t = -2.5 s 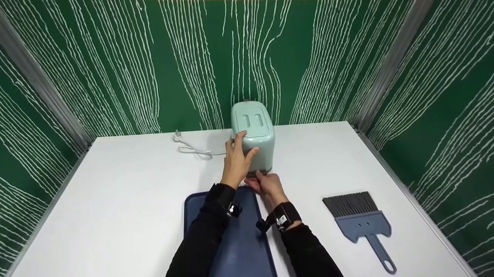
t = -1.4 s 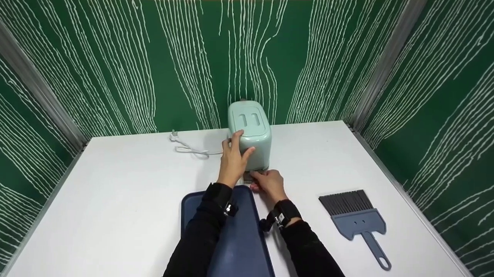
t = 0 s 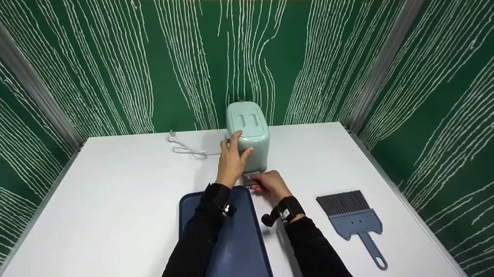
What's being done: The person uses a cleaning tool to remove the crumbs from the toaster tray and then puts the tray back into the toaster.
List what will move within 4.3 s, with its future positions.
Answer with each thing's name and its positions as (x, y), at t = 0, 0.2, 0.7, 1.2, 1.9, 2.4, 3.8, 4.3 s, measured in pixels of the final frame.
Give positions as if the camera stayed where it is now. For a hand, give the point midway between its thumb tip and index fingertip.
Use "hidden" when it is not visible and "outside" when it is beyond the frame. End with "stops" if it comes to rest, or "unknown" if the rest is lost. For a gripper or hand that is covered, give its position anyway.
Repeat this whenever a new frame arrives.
right hand: (260, 178) (261, 178) (261, 181) (262, 183) (261, 184) (262, 184) (265, 191) (267, 193)

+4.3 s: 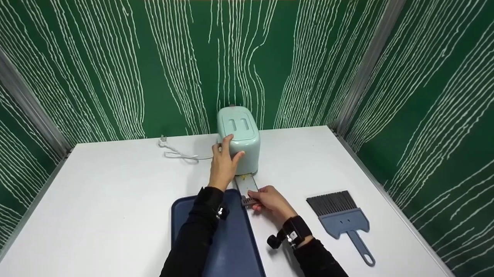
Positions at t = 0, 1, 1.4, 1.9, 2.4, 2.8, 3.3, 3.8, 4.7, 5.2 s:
metal toaster crumb tray: (247, 189) (249, 192) (250, 194) (252, 195) (252, 196) (254, 197) (255, 198) (256, 198) (254, 194) (250, 189)
left hand: (248, 142) (248, 142) (248, 143) (247, 142) (248, 142) (248, 142) (248, 142) (248, 142) (236, 151) (239, 167)
right hand: (259, 195) (262, 201) (264, 203) (265, 206) (266, 208) (268, 211) (270, 212) (270, 212) (268, 208) (263, 204)

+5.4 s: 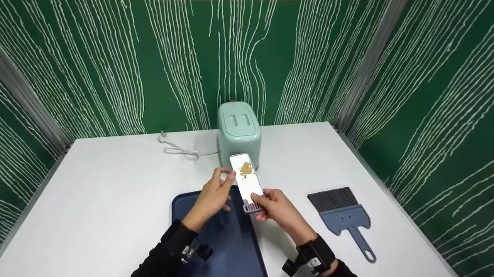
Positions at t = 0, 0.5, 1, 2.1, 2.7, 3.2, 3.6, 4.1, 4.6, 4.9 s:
metal toaster crumb tray: (248, 182) (239, 177) (230, 175) (220, 179) (221, 180) (222, 183) (216, 187) (211, 193) (208, 197) (209, 198)
left hand: (243, 169) (242, 183) (240, 189) (234, 191) (230, 193) (228, 195) (223, 198) (217, 204) (215, 207) (215, 208)
right hand: (260, 197) (250, 192) (240, 191) (230, 196) (228, 200) (237, 205) (268, 202) (313, 203) (348, 213) (361, 221)

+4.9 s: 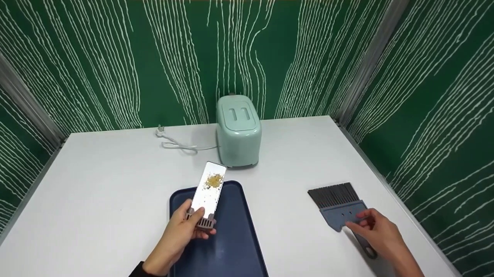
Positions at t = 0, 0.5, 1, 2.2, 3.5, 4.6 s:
metal toaster crumb tray: (208, 195) (207, 195) (207, 195) (208, 197) (208, 212) (189, 216)
blue hand brush with dark bristles: (342, 210) (343, 210) (344, 211) (350, 207) (302, 188) (222, 184)
left hand: (214, 205) (213, 206) (214, 206) (214, 206) (210, 219) (198, 212)
right hand: (362, 217) (363, 227) (369, 227) (373, 220) (325, 201) (256, 194)

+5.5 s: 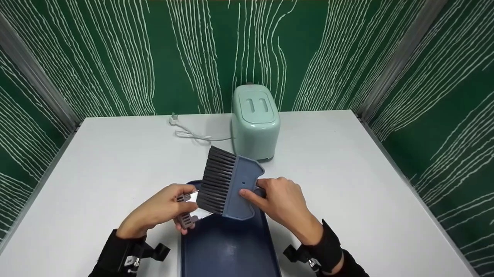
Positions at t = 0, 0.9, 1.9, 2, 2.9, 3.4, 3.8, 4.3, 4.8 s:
metal toaster crumb tray: (198, 209) (199, 204) (202, 201) (202, 201) (203, 204) (193, 208) (194, 205) (199, 202) (200, 200)
blue hand brush with dark bristles: (233, 185) (238, 185) (254, 183) (256, 183) (248, 173) (232, 185) (233, 190) (239, 188) (251, 183)
left hand: (207, 206) (200, 205) (193, 204) (193, 205) (200, 205) (208, 204) (205, 205) (200, 205) (196, 204)
right hand: (264, 195) (270, 195) (284, 192) (286, 192) (281, 187) (265, 196) (266, 199) (272, 196) (281, 191)

